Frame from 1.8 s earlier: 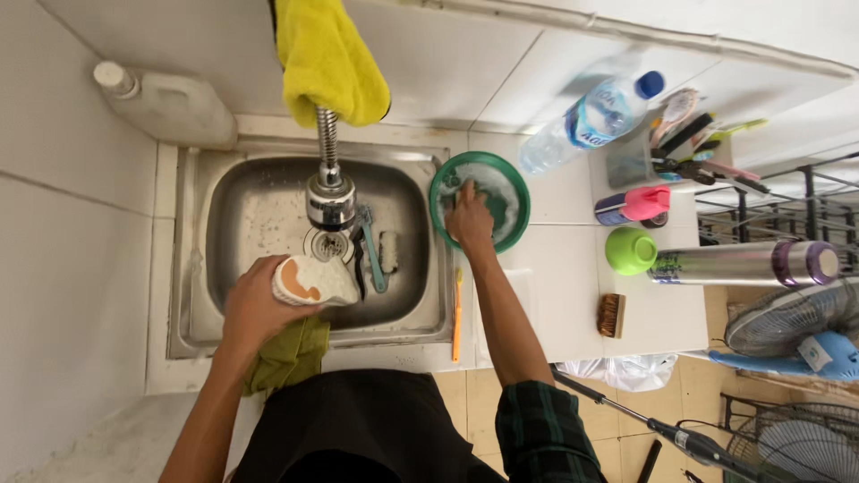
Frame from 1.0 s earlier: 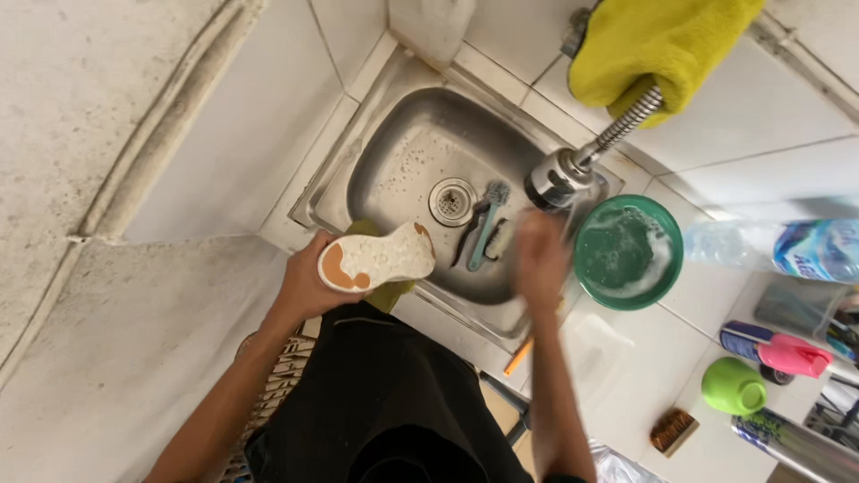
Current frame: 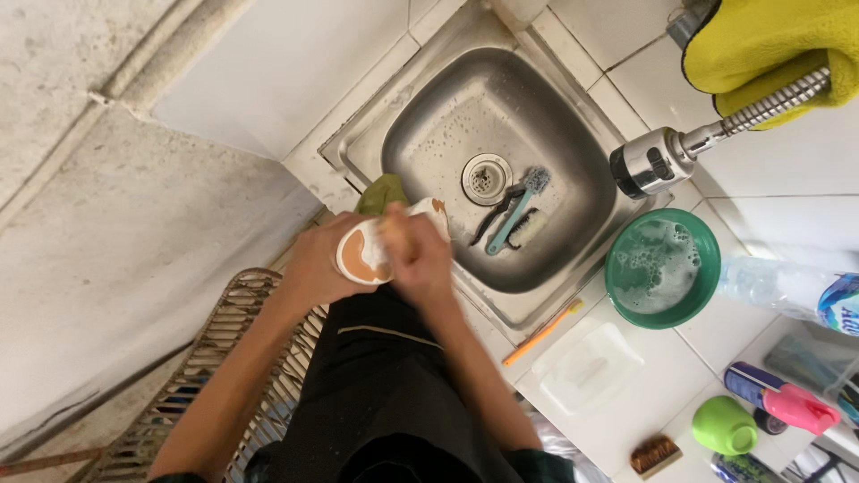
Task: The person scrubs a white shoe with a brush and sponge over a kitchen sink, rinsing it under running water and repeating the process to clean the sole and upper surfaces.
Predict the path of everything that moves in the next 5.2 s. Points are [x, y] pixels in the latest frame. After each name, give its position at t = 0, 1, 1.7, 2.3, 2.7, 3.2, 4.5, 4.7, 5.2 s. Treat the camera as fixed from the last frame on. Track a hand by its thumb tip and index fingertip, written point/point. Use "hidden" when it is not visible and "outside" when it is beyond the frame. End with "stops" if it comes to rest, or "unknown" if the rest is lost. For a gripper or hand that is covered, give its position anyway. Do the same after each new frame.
white shoe with tan sole patches: [380, 244] [392, 251] [382, 259] [380, 262] [368, 280] [359, 281] [353, 258] [351, 271] [353, 251]
light wooden block scrub brush: [393, 231] [343, 281] [329, 309] [348, 296] [427, 249] [382, 250] [438, 217] [368, 259] [440, 220]
left hand: [387, 290]/[380, 229] [384, 312]/[366, 254] [367, 315]/[363, 258] [366, 323]/[360, 263] [357, 329]/[350, 268] [352, 331]/[338, 276] [349, 310]/[331, 267] [338, 324]/[325, 266] [338, 297]/[322, 238]
right hand: [382, 243]/[392, 232] [336, 299]/[333, 269] [316, 329]/[314, 300] [333, 304]/[337, 268] [423, 255]/[430, 240] [373, 264]/[377, 239] [427, 225]/[433, 204] [369, 303]/[362, 262] [427, 227]/[431, 207]

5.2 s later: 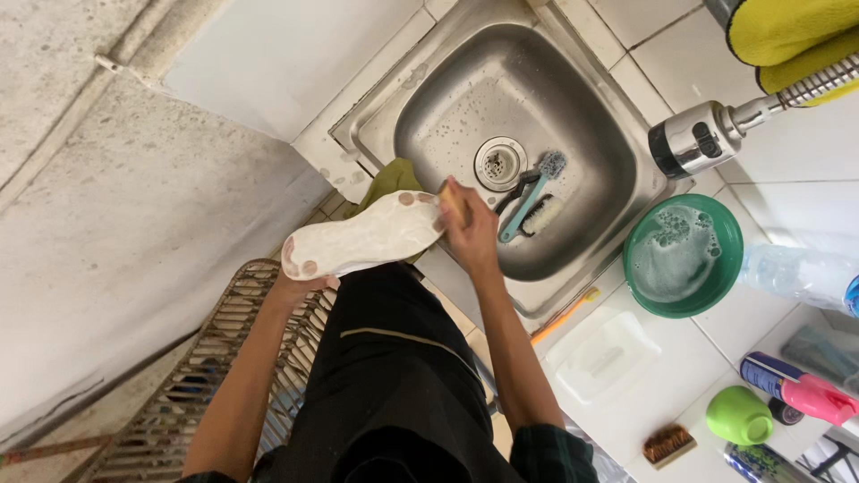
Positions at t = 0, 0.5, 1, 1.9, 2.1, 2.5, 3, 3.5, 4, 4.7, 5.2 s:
white shoe with tan sole patches: [362, 237] [353, 237] [347, 229] [474, 191] [473, 184] [497, 178] [463, 167] [459, 162] [462, 155] [459, 148] [462, 146]
light wooden block scrub brush: [454, 205] [394, 199] [425, 205] [500, 212] stops
slim black-handled brush: [514, 192] [514, 192] [514, 192] [545, 193] [621, 208] [658, 251] [634, 229] [480, 157] [472, 168] [503, 140] [477, 168]
left hand: [348, 284]/[331, 224] [340, 283]/[319, 228] [313, 255]/[338, 226] [445, 227]/[476, 190] [449, 217]/[479, 174] [468, 210]/[498, 162] [432, 198]/[466, 151] [448, 198]/[465, 155] [445, 191]/[463, 155] [433, 178]/[463, 140] [447, 185]/[460, 143]
right hand: [439, 213]/[444, 191] [378, 211]/[383, 187] [409, 217]/[420, 188] [528, 194]/[555, 189] [604, 225]/[624, 210] [646, 270]/[640, 283] [638, 243]/[620, 242] [497, 153]/[491, 172] [493, 165]/[484, 183] [518, 126]/[501, 170] [474, 180]/[469, 157]

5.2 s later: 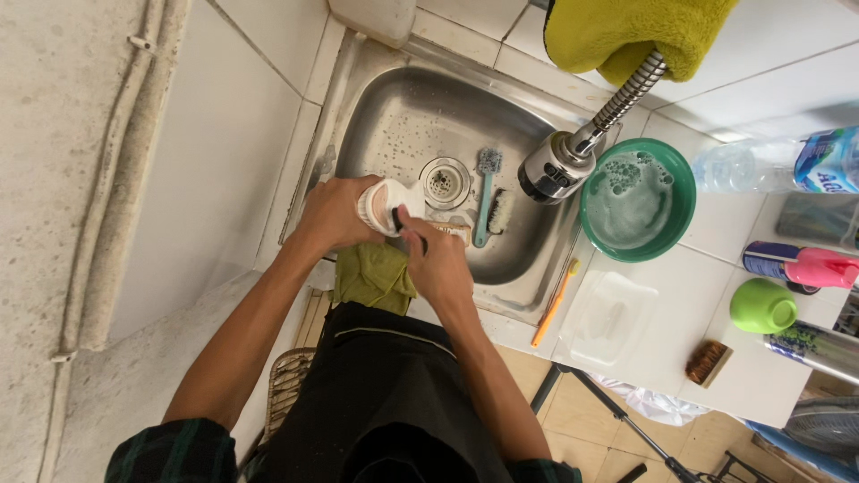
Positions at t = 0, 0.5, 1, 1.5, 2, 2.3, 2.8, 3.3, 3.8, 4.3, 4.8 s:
white shoe with tan sole patches: [389, 205] [374, 209] [385, 215] [378, 224] [376, 230] [370, 235] [368, 231] [364, 232] [371, 232] [372, 234] [346, 265]
slim black-handled brush: [407, 228] [391, 202] [406, 244] [404, 219] [413, 221] [411, 216] [399, 247] [404, 210] [409, 255] [422, 207] [410, 220]
left hand: [392, 247]/[388, 202] [391, 242]/[381, 205] [377, 258]/[384, 206] [377, 263]/[382, 212] [371, 268]/[374, 213] [359, 272]/[361, 215] [349, 274]/[349, 217] [348, 270]/[349, 215] [351, 275]/[353, 217] [350, 273]/[355, 216] [330, 311]/[322, 245]
right hand: [409, 239]/[397, 219] [396, 208]/[386, 191] [402, 247]/[396, 233] [397, 225]/[390, 218] [408, 228]/[403, 210] [406, 227]/[402, 209] [400, 261]/[395, 243] [407, 222]/[402, 207] [415, 270]/[413, 262] [424, 216]/[418, 204] [405, 230]/[399, 212]

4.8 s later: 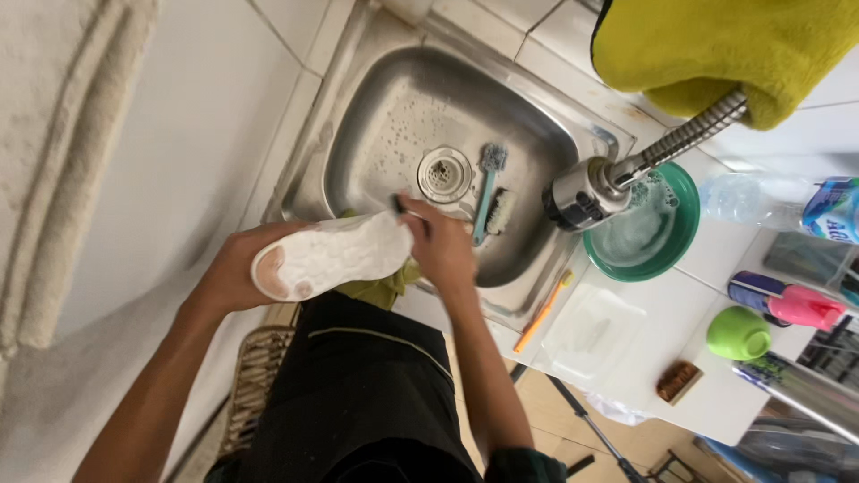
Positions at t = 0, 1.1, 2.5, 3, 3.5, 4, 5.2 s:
white shoe with tan sole patches: [336, 255] [322, 290] [329, 276] stops
slim black-handled brush: [408, 213] [385, 241] [413, 220] [418, 243] [394, 225] [407, 227] [410, 225]
left hand: [314, 302]/[311, 231] [311, 340]/[294, 278] [312, 339]/[291, 277] [306, 336]/[286, 277] stops
right hand: [402, 224]/[397, 202] [392, 255]/[380, 236] [413, 226]/[404, 209] [425, 255]/[417, 243] [406, 234]/[389, 226] [413, 241]/[406, 231] [407, 236]/[402, 224]

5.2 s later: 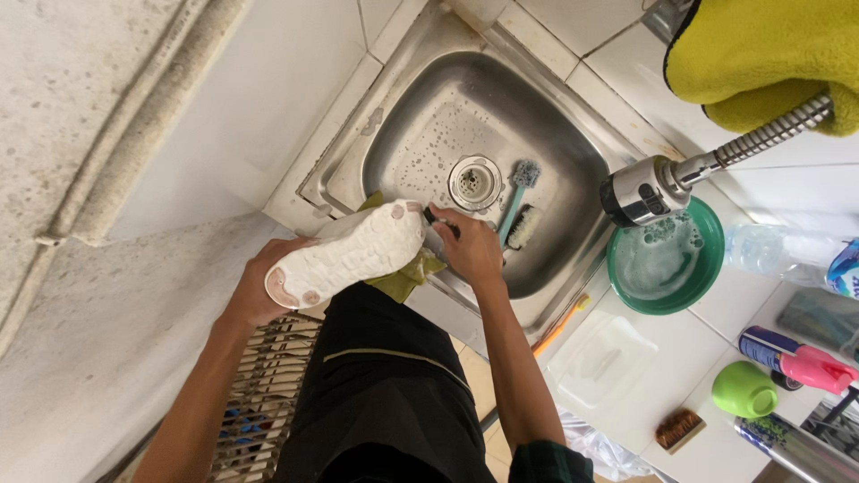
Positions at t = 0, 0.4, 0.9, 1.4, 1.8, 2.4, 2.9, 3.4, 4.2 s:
white shoe with tan sole patches: [348, 254] [346, 250] [346, 264] [352, 257] [332, 280] [327, 273] [330, 269] [332, 269] [325, 293]
slim black-handled brush: [439, 221] [443, 217] [383, 230] [417, 212] [409, 220] [420, 249] [422, 218] [409, 260] [407, 271]
left hand: [322, 306]/[311, 248] [317, 303]/[309, 243] [325, 325]/[320, 255] [331, 318]/[318, 254] [308, 346]/[297, 278] [311, 325]/[294, 279] [312, 319]/[294, 277] [316, 329]/[295, 275] [319, 349]/[295, 300]
right hand: [434, 231]/[431, 220] [432, 225]/[432, 215] [385, 245]/[372, 233] [411, 227]/[417, 229] [409, 235]/[401, 222] [414, 259]/[411, 249] [413, 225]/[409, 211] [399, 277]/[406, 266] [412, 258]/[417, 281]

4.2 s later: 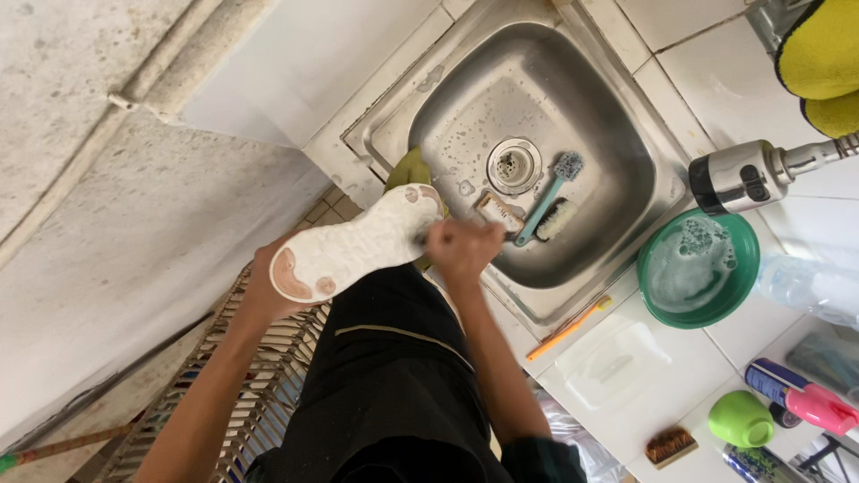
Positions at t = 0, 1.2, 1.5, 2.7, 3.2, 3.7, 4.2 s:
white shoe with tan sole patches: [356, 244] [360, 242] [368, 245] [371, 253] [376, 262] [387, 262] [386, 250]
slim black-handled brush: [440, 239] [445, 237] [441, 229] [453, 200] [426, 234] [445, 191] [471, 201]
left hand: [340, 299]/[324, 245] [345, 300]/[327, 249] [353, 296]/[335, 252] [356, 311]/[346, 252] [371, 305]/[366, 257] [373, 303]/[371, 259] [375, 299]/[367, 247]
right hand: [448, 227]/[448, 250] [456, 232]/[457, 245] [453, 220]/[452, 239] [467, 193]/[457, 217] [435, 224]/[431, 245] [458, 196]/[464, 211] [487, 208]/[475, 229]

